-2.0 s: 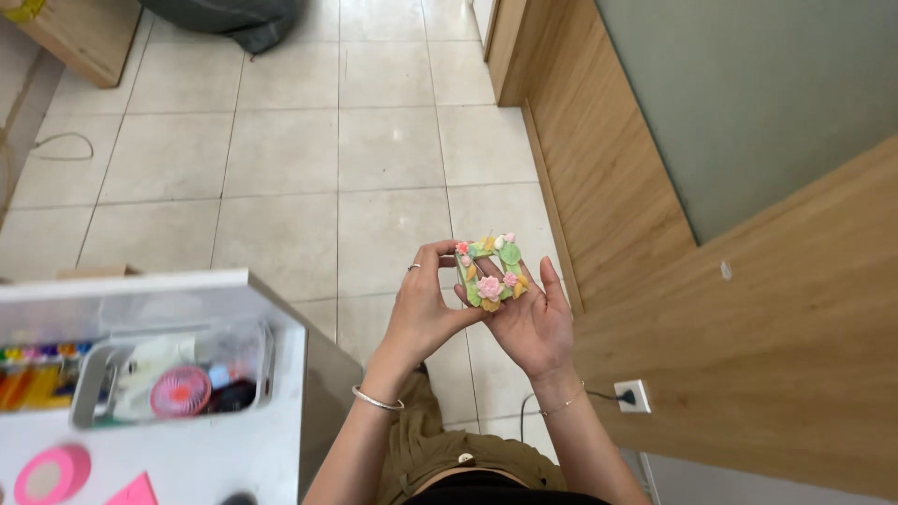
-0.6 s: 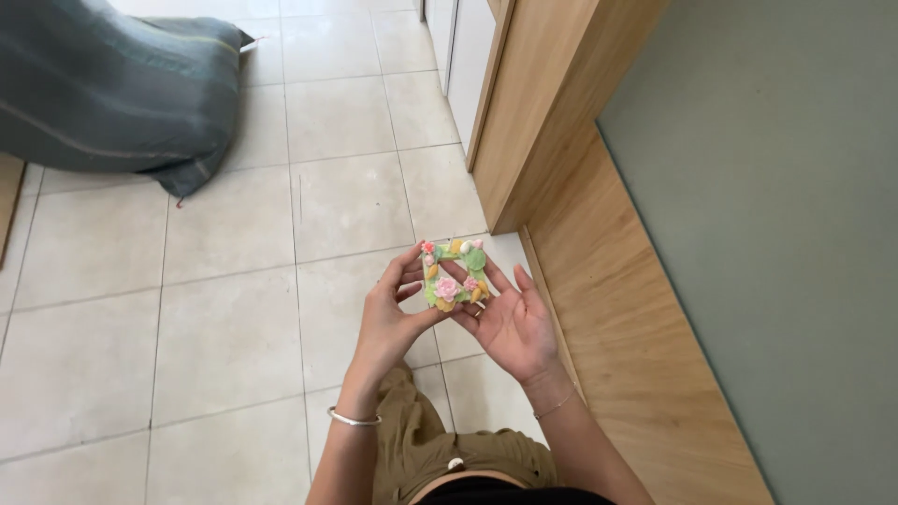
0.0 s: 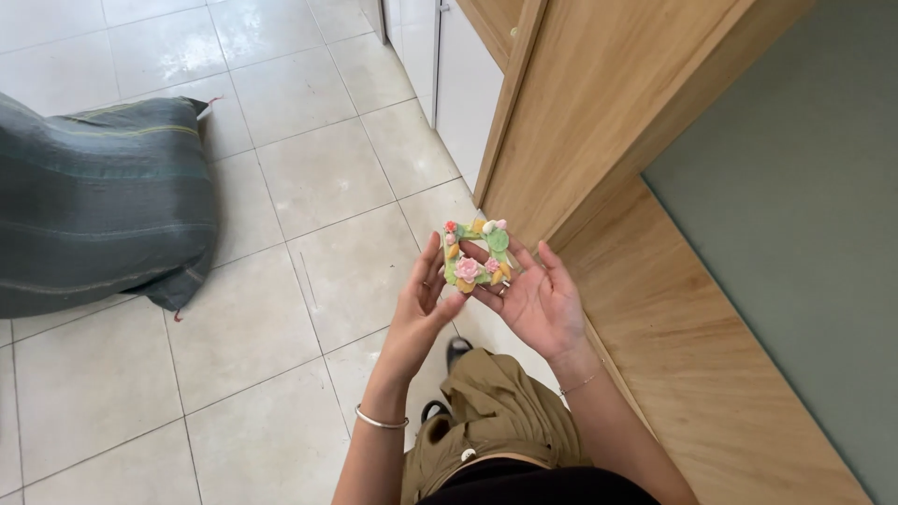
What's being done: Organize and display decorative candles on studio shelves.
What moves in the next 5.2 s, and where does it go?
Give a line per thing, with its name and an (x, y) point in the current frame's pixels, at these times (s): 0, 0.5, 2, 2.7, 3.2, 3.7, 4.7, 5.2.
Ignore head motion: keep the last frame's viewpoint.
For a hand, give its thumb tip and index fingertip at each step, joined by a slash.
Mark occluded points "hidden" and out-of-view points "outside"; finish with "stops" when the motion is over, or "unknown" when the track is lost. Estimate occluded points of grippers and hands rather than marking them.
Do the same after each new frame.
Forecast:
square green floral wreath candle: (477, 255) (426, 63) (518, 30) (518, 28) (521, 13) hidden hidden hidden
left hand: (467, 292)/(437, 230) (407, 74)/(405, 60) (514, 25)/(516, 29) (515, 38)/(518, 21) (514, 26)/(518, 3) (545, 104)/(552, 105) (692, 406)/(695, 421) outside
right hand: (543, 240)/(495, 224) (470, 54)/(445, 46) (491, 27)/(493, 43) (495, 55)/(496, 66) (506, 76)/(508, 85) (532, 148)/(536, 146) (623, 444)/(635, 446) outside

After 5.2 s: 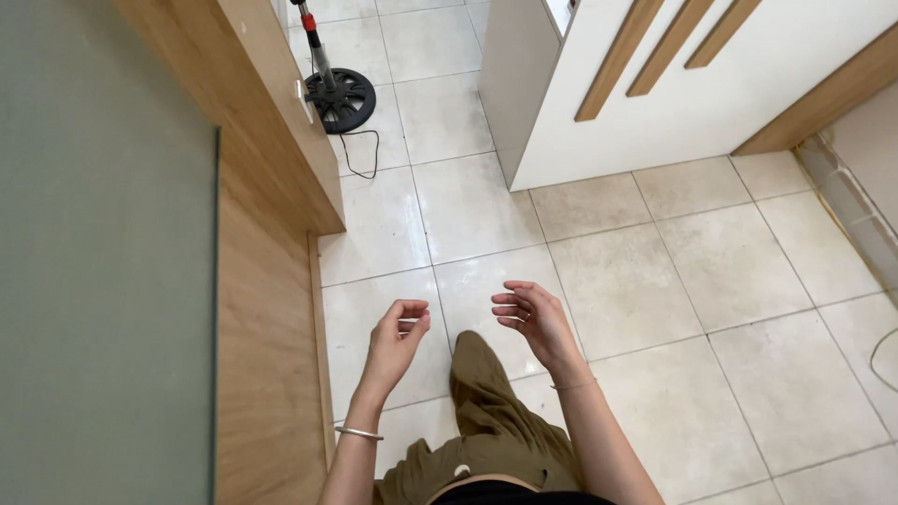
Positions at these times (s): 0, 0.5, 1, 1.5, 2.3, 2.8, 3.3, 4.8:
left hand: (428, 319)/(427, 309) (439, 146)/(437, 142) outside outside outside outside outside outside
right hand: (522, 290)/(505, 287) (505, 123)/(492, 125) outside outside outside outside outside outside

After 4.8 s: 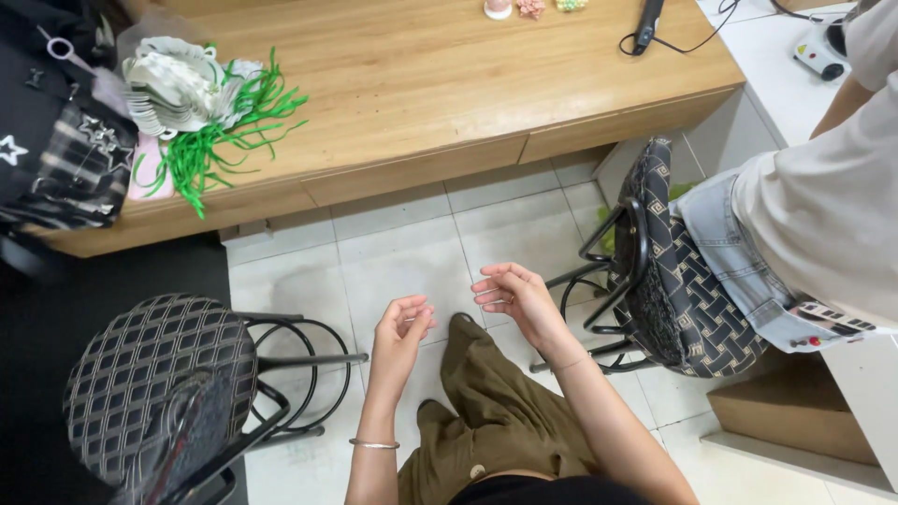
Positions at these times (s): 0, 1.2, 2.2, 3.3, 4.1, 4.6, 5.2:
pink and white heart candle on round base: (498, 6) (498, 6) (505, 4) outside outside outside outside
left hand: (427, 310)/(424, 298) (474, 47)/(474, 51) (500, 20)/outside outside outside outside outside
right hand: (499, 274)/(484, 272) (513, 59)/(504, 59) (528, 29)/(519, 33) outside outside outside outside

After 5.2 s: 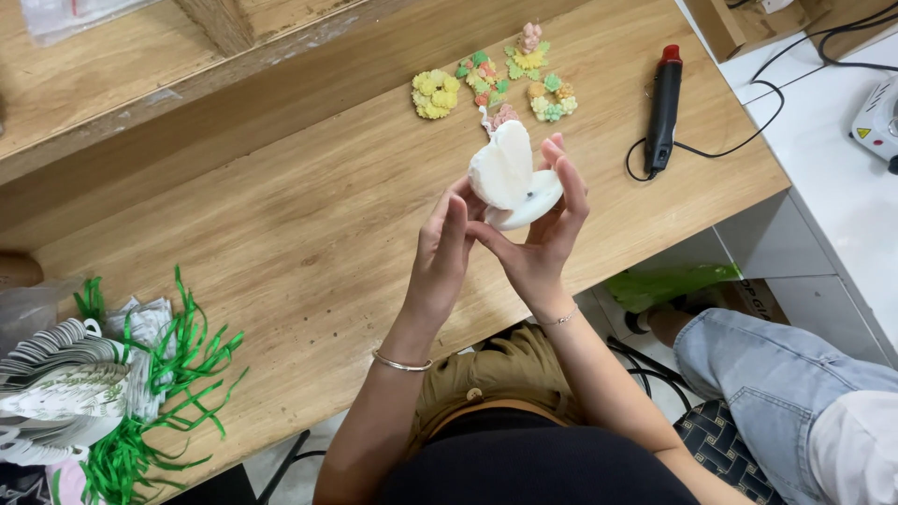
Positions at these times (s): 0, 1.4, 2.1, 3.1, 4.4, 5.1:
pink and white heart candle on round base: (511, 177) (458, 194) (526, 183) (468, 220) outside outside
left hand: (454, 204)/(485, 167) (414, 168)/(497, 206) (538, 245)/(470, 167) (519, 232)/(440, 207) outside outside
right hand: (464, 227)/(563, 163) (503, 174)/(469, 169) (569, 149)/(539, 160) (516, 177)/(459, 193) outside outside

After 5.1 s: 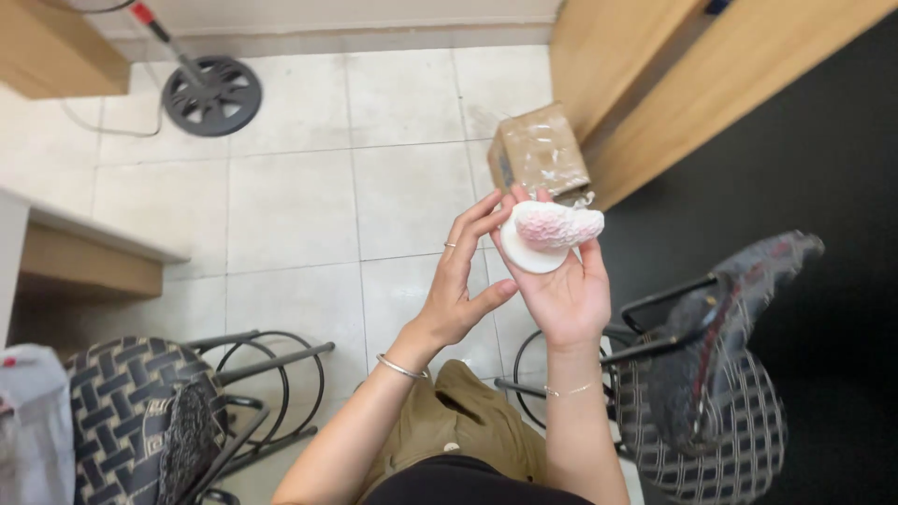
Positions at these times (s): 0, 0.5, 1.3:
pink and white heart candle on round base: (547, 231) (390, 108) outside
left hand: (518, 288)/(510, 210) (288, 89)/(250, 31) outside
right hand: (586, 226)/(541, 187) (411, 94)/(361, 77) outside

